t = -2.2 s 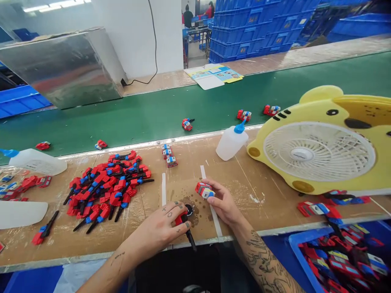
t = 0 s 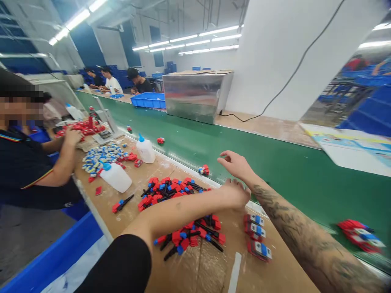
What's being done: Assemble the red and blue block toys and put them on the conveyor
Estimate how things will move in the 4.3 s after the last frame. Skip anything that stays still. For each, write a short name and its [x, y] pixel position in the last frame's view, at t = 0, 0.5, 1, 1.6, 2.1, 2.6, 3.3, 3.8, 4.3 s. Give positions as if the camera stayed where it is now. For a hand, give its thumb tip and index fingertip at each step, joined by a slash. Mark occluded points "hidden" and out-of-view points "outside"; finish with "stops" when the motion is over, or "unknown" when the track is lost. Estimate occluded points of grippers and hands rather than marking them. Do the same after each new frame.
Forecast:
red and blue toy robot torso: [204, 171] [210, 172] outside outside outside outside outside outside [275, 216]
red toy arm with black cannon: hidden hidden hidden outside outside outside outside outside [265, 198]
left hand: [245, 210]/[241, 197] [162, 262]/[168, 250] [178, 245]/[182, 230] outside outside outside outside outside [286, 227]/[273, 196]
right hand: [218, 160]/[219, 157] [208, 174]/[208, 172] outside outside outside outside outside outside [278, 271]/[290, 255]

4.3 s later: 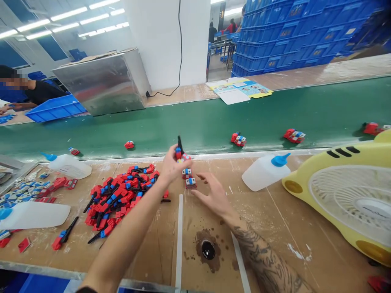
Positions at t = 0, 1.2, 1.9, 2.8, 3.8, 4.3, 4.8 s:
red and blue toy robot torso: [185, 158] [219, 141] stops
red toy arm with black cannon: [179, 150] [217, 137] stops
red and blue toy robot torso: [191, 183] [199, 190] [222, 224] [234, 227] [198, 202] [203, 179] [207, 161]
red toy arm with black cannon: hidden hidden [156, 248] [212, 275] [185, 193] [156, 134] [170, 143]
red and blue toy robot torso: [129, 145] [129, 145] [129, 145] [129, 145] [129, 145] [129, 145] [187, 155]
left hand: [191, 161]/[182, 146] [146, 221]/[141, 215] [152, 247]/[155, 235] [198, 271]/[213, 273] [204, 209]/[190, 188] [164, 148]/[157, 137] [174, 152]/[169, 139]
right hand: [192, 190]/[195, 176] [200, 193]/[197, 181] [224, 242]/[219, 205] [235, 237]/[231, 214] [198, 212]/[197, 195] [173, 144]/[170, 136] [190, 164]/[191, 148]

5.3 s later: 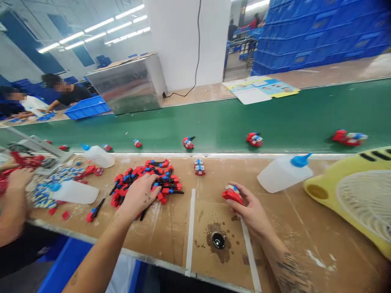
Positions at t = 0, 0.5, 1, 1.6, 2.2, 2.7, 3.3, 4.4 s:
red and blue toy robot torso: [232, 194] [240, 214] [243, 216] [252, 213] [254, 213] [239, 216] [222, 203] [253, 224]
red toy arm with black cannon: hidden hidden [153, 223] [200, 247] [219, 257] [206, 210] [203, 192] [186, 208]
left hand: [159, 187]/[160, 180] [161, 209]/[164, 203] [158, 222]/[151, 217] [199, 251]/[211, 243] [216, 258]/[229, 261] [212, 224]/[210, 206] [208, 202]/[205, 188] [188, 219]/[188, 202]
right hand: [226, 200]/[228, 184] [245, 211]/[239, 196] [243, 216]/[239, 205] [251, 214]/[247, 204] [250, 215]/[247, 204] [241, 230]/[232, 201] [221, 222]/[222, 195] [276, 228]/[242, 210]

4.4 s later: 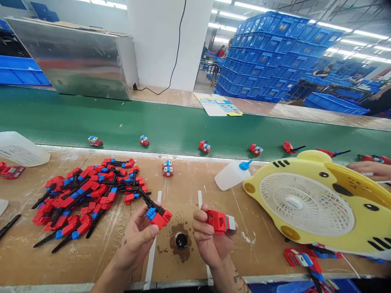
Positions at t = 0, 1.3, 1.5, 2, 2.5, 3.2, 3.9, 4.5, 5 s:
red and blue toy robot torso: [220, 221] [188, 214] [192, 221] [220, 226] [223, 230] [245, 214] [249, 212] stops
red toy arm with black cannon: [155, 213] [152, 202] [149, 202] [147, 210] [153, 209] [164, 190] [156, 192] [162, 212] [173, 236]
red and blue toy robot torso: [144, 141] [144, 141] [144, 141] [144, 141] [144, 141] [144, 141] [170, 138] [205, 211] [215, 250]
left hand: [157, 226]/[157, 206] [157, 209]/[153, 196] [154, 210]/[151, 197] [152, 217]/[152, 203] [157, 217]/[156, 203] [167, 198]/[167, 187] [158, 202]/[164, 190] [160, 223]/[164, 205] [168, 254]/[171, 224]
right hand: [232, 221]/[207, 208] [190, 222]/[182, 203] [194, 228]/[183, 211] [228, 225]/[213, 213] [232, 226]/[209, 224] [248, 214]/[244, 207] [176, 144]/[179, 140] [210, 204]/[202, 194] [210, 257]/[195, 222]

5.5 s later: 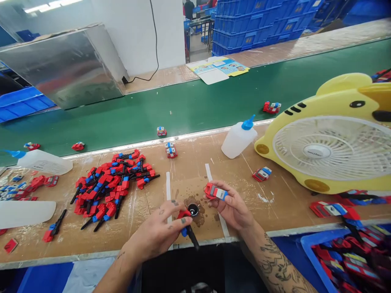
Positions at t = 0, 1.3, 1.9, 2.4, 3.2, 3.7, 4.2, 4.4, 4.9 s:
red toy arm with black cannon: [187, 226] [187, 194] [160, 148] [159, 115] [193, 115] stops
red and blue toy robot torso: [216, 193] [211, 193] [165, 153] [181, 135] [196, 117] stops
red and blue toy robot torso: [161, 131] [161, 131] [161, 131] [187, 124] [208, 169] [215, 186] [202, 197] [209, 199] [212, 192]
red toy arm with black cannon: hidden hidden hidden hidden [142, 171] [164, 179] [164, 196] [159, 193] [188, 229]
left hand: [177, 227]/[193, 220] [193, 205]/[190, 187] [180, 157]/[169, 147] [164, 131]/[162, 123] [142, 173]/[145, 167] [156, 188]/[165, 186] [165, 201]/[162, 196] [157, 200]/[156, 200] [182, 226]/[193, 229]
right hand: [226, 198]/[213, 183] [213, 211]/[205, 183] [174, 169]/[169, 145] [184, 128]/[185, 122] [215, 170]/[209, 159] [227, 198]/[213, 176] [203, 212]/[202, 189] [209, 214]/[206, 188] [215, 202]/[211, 185]

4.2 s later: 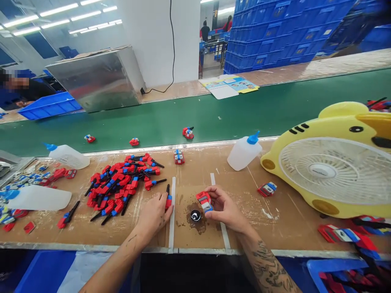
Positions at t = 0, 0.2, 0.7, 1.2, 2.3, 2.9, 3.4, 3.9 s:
red and blue toy robot torso: [205, 203] [211, 206] [215, 200] [215, 203] [176, 165] [180, 145] [184, 133] [184, 133]
red toy arm with black cannon: [168, 199] [163, 197] [189, 233] [190, 230] [167, 160] [177, 142] [183, 130] [183, 130]
red and blue toy robot torso: [134, 142] [134, 142] [134, 142] [134, 142] [134, 142] [141, 140] [147, 139] [184, 162]
left hand: [169, 204]/[167, 199] [161, 202]/[160, 202] [184, 228]/[194, 232] [182, 224]/[196, 227] [180, 163]/[170, 154] unknown
right hand: [205, 216]/[205, 194] [211, 219]/[209, 194] [218, 208]/[215, 193] [221, 213]/[216, 195] [176, 174]/[174, 157] unknown

